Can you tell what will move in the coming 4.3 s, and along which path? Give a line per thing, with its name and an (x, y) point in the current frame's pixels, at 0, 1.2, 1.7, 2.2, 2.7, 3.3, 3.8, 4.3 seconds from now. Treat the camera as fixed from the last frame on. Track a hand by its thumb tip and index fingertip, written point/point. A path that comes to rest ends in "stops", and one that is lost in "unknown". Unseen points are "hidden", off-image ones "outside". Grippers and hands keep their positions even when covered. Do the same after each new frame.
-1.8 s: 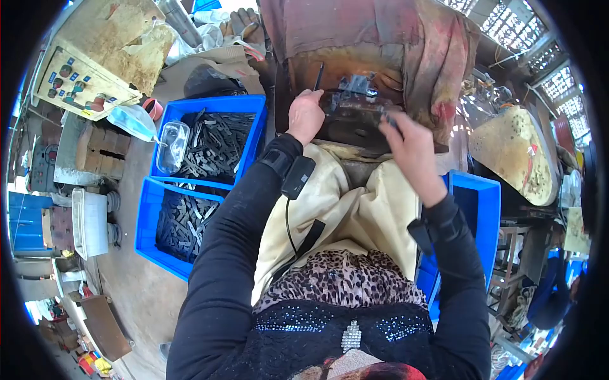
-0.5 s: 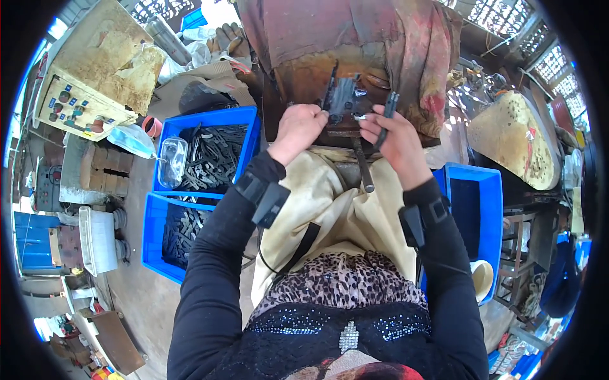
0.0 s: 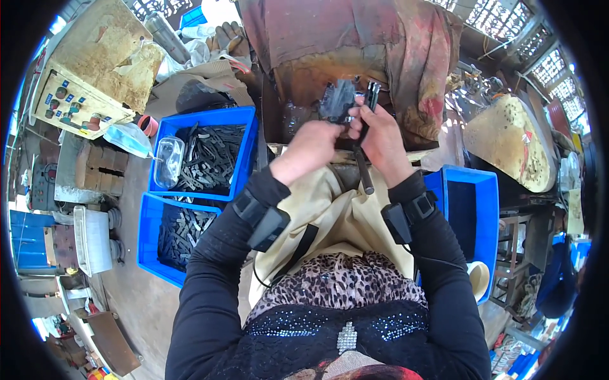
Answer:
hinged metal clamp plate with lever handle: (356, 139) (357, 132) (357, 127) (349, 95) (361, 91) (350, 94) stops
bundle of dark metal strips: (369, 106) (359, 197) (361, 190) (362, 32) (371, 15) (379, 122) stops
left hand: (333, 141)/(338, 132) (321, 122)/(336, 117) (315, 119)/(327, 113) (306, 121)/(309, 115) (316, 121)/(317, 120) (312, 126)/(313, 125) (247, 128)/(253, 120) (212, 161)/(213, 158)
right hand: (364, 110)/(358, 101) (362, 201)/(361, 189) (366, 193)/(363, 180) (356, 38)/(364, 34) (365, 22)/(371, 18) (373, 123)/(375, 121) stops

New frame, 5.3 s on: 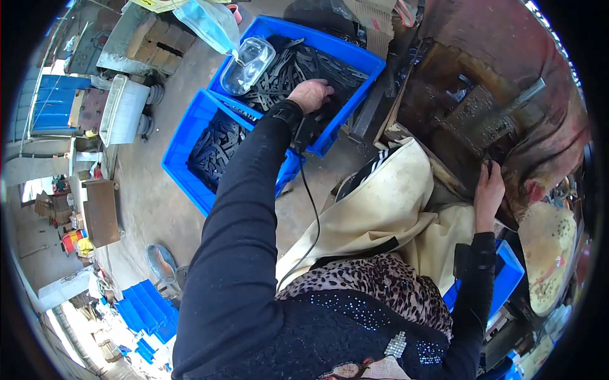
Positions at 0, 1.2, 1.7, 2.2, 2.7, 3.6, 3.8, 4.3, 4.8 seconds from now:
bundle of dark metal strips: (489, 166) (487, 164) (485, 153) (490, 154) (495, 174) (549, 92) (538, 73) (535, 64) (533, 62)
dark flat metal strip: hidden (288, 64) (379, 86) (448, 113) (452, 125) (463, 97) (459, 95) (458, 119) (451, 104)
left hand: (327, 99)/(331, 94) (294, 77)/(296, 75) (369, 91)/(381, 81) (437, 128)/(448, 107) (449, 134)/(457, 131) (447, 112)/(459, 110) (449, 111)/(459, 100) (443, 124)/(456, 115) (434, 118)/(446, 122)
right hand: (486, 165)/(489, 162) (485, 163)/(488, 159) (482, 162)/(485, 165) (479, 158)/(478, 160) (491, 176)/(488, 163) (540, 90)/(543, 89) (533, 72)/(539, 74) (529, 66)/(533, 74) (528, 67)/(529, 72)

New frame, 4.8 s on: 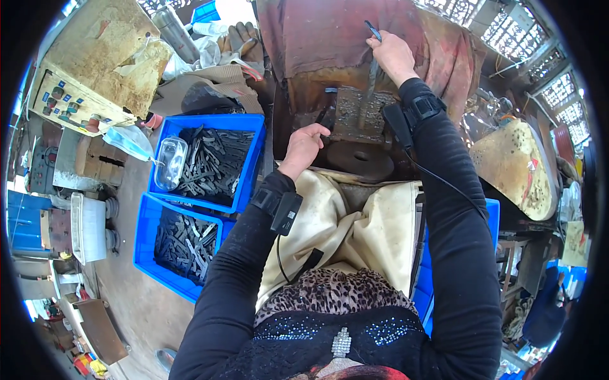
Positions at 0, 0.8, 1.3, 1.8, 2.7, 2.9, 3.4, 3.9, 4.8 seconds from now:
hinged metal clamp plate with lever handle: (362, 113) (362, 114) (361, 115) (363, 119) (386, 170) (389, 174) (402, 201) stops
bundle of dark metal strips: (374, 31) (374, 32) (374, 32) (379, 45) (365, 218) (372, 218) (407, 174) (401, 156) (397, 147)
dark flat metal strip: hidden hidden hidden hidden (360, 138) (360, 138) (343, 110) (372, 125) hidden
dark flat metal strip: (324, 118) (325, 119) (322, 114) (309, 109) (302, 120) (308, 121) (325, 127) (349, 134) (366, 157)
left hand: (316, 138)/(328, 134) (311, 142)/(323, 136) (315, 136)/(321, 133) (311, 134)/(318, 126) (322, 136)/(322, 135) (325, 136)/(324, 138) (327, 131)/(323, 137) (348, 151)/(340, 158) (357, 174)/(366, 155)
right hand: (370, 40)/(377, 42) (370, 40)/(377, 42) (369, 39)/(377, 42) (376, 51)/(387, 54) (369, 226)/(370, 213) (365, 225)/(368, 211) (400, 180)/(393, 169) (398, 152)/(395, 140) (388, 147)/(388, 154)

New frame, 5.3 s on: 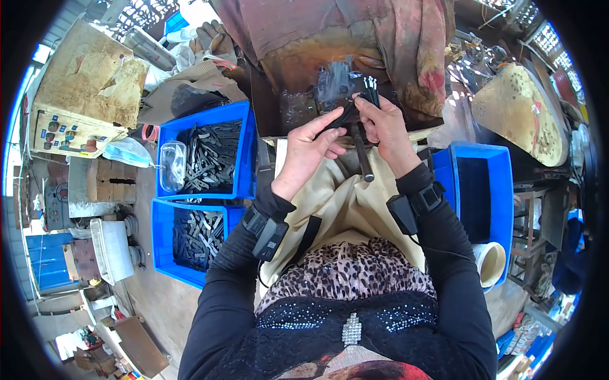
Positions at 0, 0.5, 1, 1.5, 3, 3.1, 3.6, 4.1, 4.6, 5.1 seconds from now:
hinged metal clamp plate with lever handle: (355, 133) (355, 133) (353, 116) (352, 116) (340, 75) stops
bundle of dark metal strips: (372, 97) (373, 98) (372, 180) (360, 184) (367, 22) (369, 26) (374, 49) (394, 84) (395, 87) (394, 92)
dark flat metal strip: (341, 116) (323, 85) (336, 97) (345, 103) hidden hidden hidden hidden hidden hidden
left hand: (336, 133)/(338, 110) (312, 105)/(316, 97) (315, 106)/(326, 99) (313, 106)/(327, 102) (294, 112)/(296, 93) (293, 112)/(295, 93) (292, 112)/(295, 93) (299, 111)/(299, 98) (301, 106)/(301, 102) (243, 119)/(244, 111)
right hand: (360, 101)/(361, 107) (361, 111)/(362, 106) (360, 190)/(358, 172) (361, 188)/(359, 171) (355, 24)/(355, 21) (359, 27)/(358, 25) (372, 59)/(371, 56) (390, 92)/(392, 95) (393, 95)/(396, 97) (390, 99)/(397, 99)

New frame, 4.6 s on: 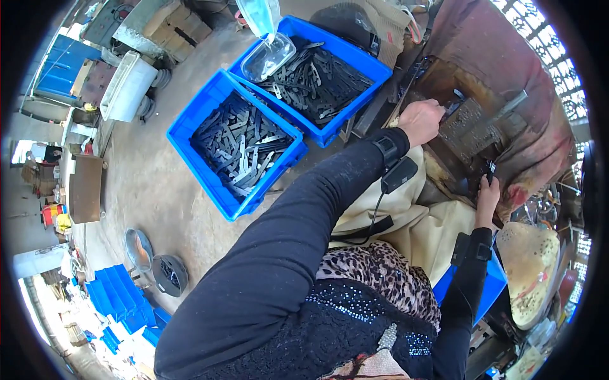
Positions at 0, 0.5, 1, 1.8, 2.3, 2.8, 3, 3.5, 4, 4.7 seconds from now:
bundle of dark metal strips: (491, 172) (489, 174) (486, 172) (487, 177) (481, 174) (526, 94) (522, 88) (521, 84) stops
dark flat metal strip: hidden hidden (287, 84) (378, 106) (445, 133) hidden hidden hidden hidden hidden
left hand: (436, 122)/(438, 119) (390, 85)/(398, 81) (308, 87)/(305, 84) (412, 94)/(412, 94) (441, 136)/(429, 135) stops
right hand: (486, 175)/(485, 179) (483, 177)/(486, 181) (482, 177)/(484, 179) (481, 179)/(485, 180) (478, 175)/(480, 179) (521, 92)/(525, 96) (515, 86)/(519, 90) stops

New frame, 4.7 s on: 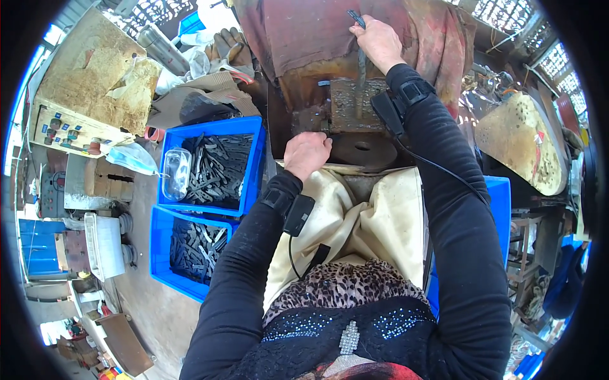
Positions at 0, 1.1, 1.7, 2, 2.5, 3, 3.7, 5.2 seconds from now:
hinged metal clamp plate with lever handle: (359, 103) (358, 104) (362, 114) (378, 141) (383, 160) (383, 160) (383, 160) (378, 145)
bundle of dark metal strips: (357, 20) (355, 20) (376, 53) (384, 173) (383, 181) (393, 136) (398, 159) (379, 201)
dark flat metal strip: hidden hidden hidden (375, 132) (375, 132) (370, 114) hidden hidden
dark flat metal strip: hidden (331, 133) (308, 101) (314, 105) (327, 113) (341, 123) (339, 109) (363, 125)
left hand: (330, 141)/(322, 146) (326, 138)/(319, 143) (307, 129)/(312, 116) (317, 119)/(323, 111) (324, 135)/(318, 135) (344, 137)/(336, 142) (330, 135)/(337, 114) (319, 131)/(327, 118)
right hand: (353, 27)/(361, 27) (352, 27)/(361, 27) (366, 61)/(375, 61) (376, 181)/(382, 172) (378, 197)/(377, 188) (388, 133)/(386, 122) (393, 161)/(388, 155) (377, 204)/(376, 190)

